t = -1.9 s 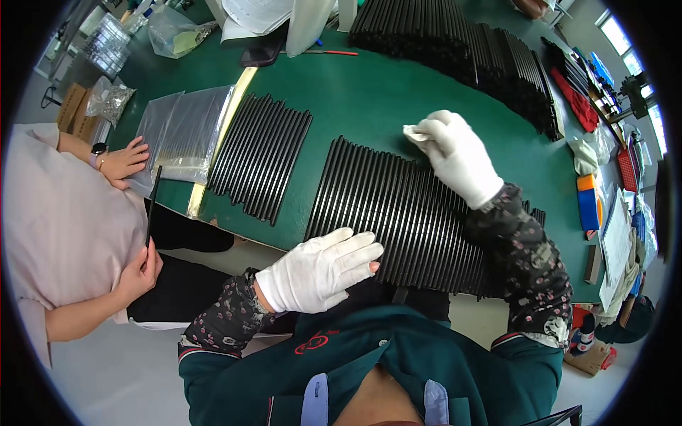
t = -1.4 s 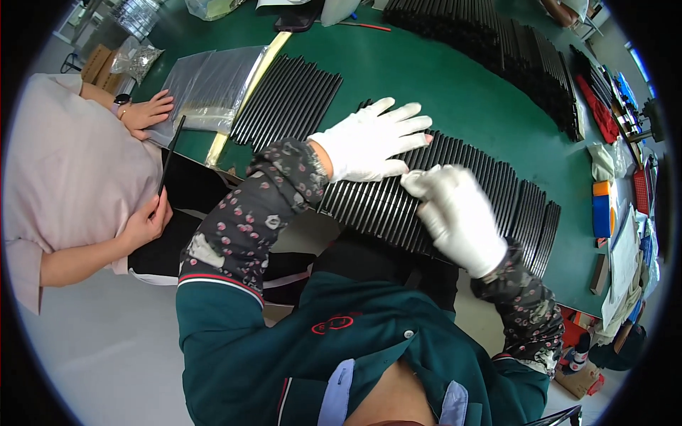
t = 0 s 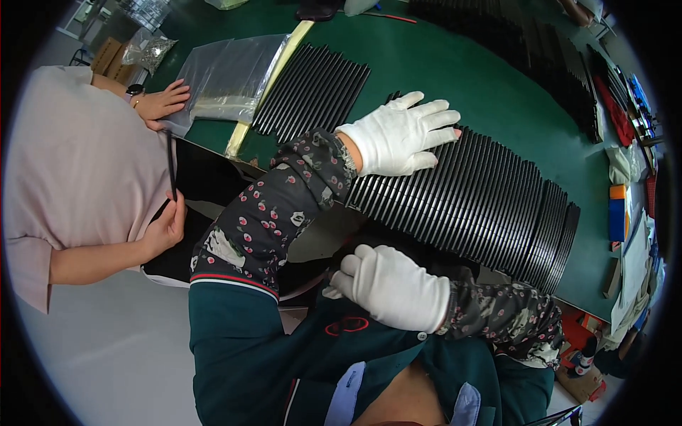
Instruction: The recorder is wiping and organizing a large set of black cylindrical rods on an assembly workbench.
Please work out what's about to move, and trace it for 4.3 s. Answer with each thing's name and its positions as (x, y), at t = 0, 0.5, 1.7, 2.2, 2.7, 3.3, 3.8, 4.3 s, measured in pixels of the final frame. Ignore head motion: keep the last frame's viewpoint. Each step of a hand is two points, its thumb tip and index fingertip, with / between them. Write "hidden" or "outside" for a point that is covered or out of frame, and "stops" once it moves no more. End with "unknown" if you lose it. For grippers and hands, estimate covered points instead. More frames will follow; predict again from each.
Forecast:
white wiping cloth: (335, 286) (429, 220) (472, 272) (516, 244) (503, 321) (562, 276) (520, 317) (591, 268)
batch of black rods: (527, 218) (527, 218) (527, 218) (527, 218) (527, 218) (527, 230) (519, 242) (522, 245)
left hand: (430, 162)/(453, 131) (419, 158)/(449, 129) (458, 190)/(492, 169) (509, 207)/(536, 190) (505, 206)/(531, 188) (512, 211)/(542, 193) (532, 231)/(556, 217) (541, 241)/(564, 225)
right hand: (355, 273)/(344, 259) (438, 245)/(432, 235) (475, 279)/(468, 272) (509, 263)/(504, 255) (496, 314)/(491, 314) (553, 289)/(557, 277) (515, 312)/(510, 308) (583, 288)/(585, 266)

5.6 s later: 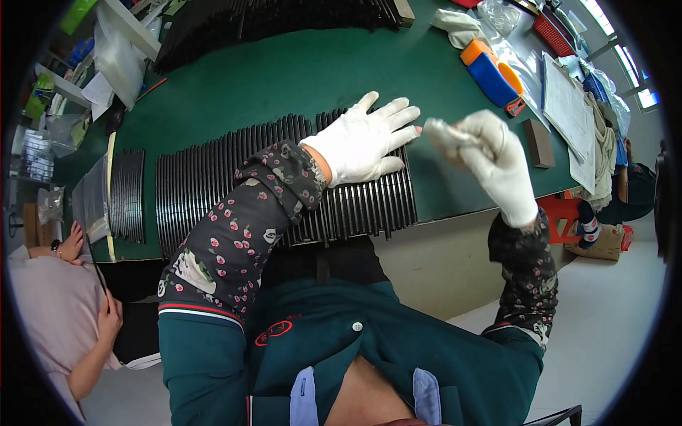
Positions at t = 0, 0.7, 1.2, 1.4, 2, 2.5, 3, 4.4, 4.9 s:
white wiping cloth: (444, 136) (436, 114) (441, 113) (441, 114) (453, 130) stops
batch of black rods: (365, 186) (365, 162) (361, 168) stops
left hand: (395, 166)/(410, 131) (399, 233)/(399, 172) (285, 162)/(295, 113) (300, 175)/(318, 130) (313, 180)/(329, 136) unknown
right hand: (453, 158)/(447, 144) (443, 125)/(442, 115) (450, 127)/(445, 110) (447, 128)/(446, 107) (356, 252)/(349, 226) (353, 252)/(344, 229) (357, 251)/(349, 228) (354, 250)/(341, 227) (358, 249)/(343, 228)

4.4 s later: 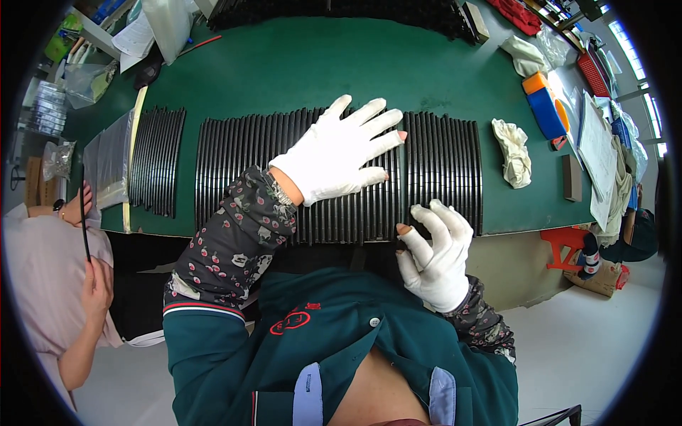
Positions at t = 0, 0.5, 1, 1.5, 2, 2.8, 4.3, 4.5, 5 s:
white wiping cloth: (514, 153) (514, 153) (514, 153) (514, 153) (514, 153) (514, 153) (501, 136) (512, 139) (369, 178)
batch of black rods: (430, 174) (430, 174) (430, 174) (430, 174) (426, 175) (415, 169) (423, 168) (422, 168) (424, 161)
right hand: (405, 252)/(402, 229) (409, 252)/(404, 230) (406, 250)/(400, 225) (398, 266)/(413, 260) (382, 261)/(383, 253) (444, 240)/(461, 187) (492, 157)/(507, 124) (508, 150)/(508, 130) (394, 175)/(367, 155)

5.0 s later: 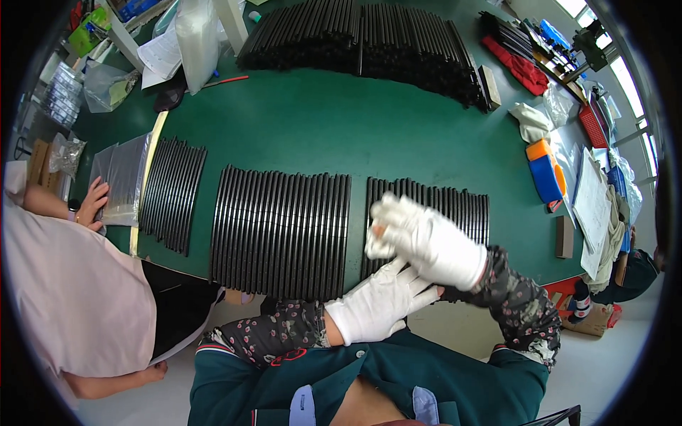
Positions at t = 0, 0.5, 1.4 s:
white wiping cloth: (379, 241) (366, 209) (477, 190)
batch of black rods: (430, 226) (427, 244) (426, 238)
left hand: (406, 327)/(440, 290) (404, 332)/(441, 294) (416, 344)/(460, 286)
right hand: (402, 239)/(380, 220) (385, 213)/(368, 201) (503, 178)/(488, 143)

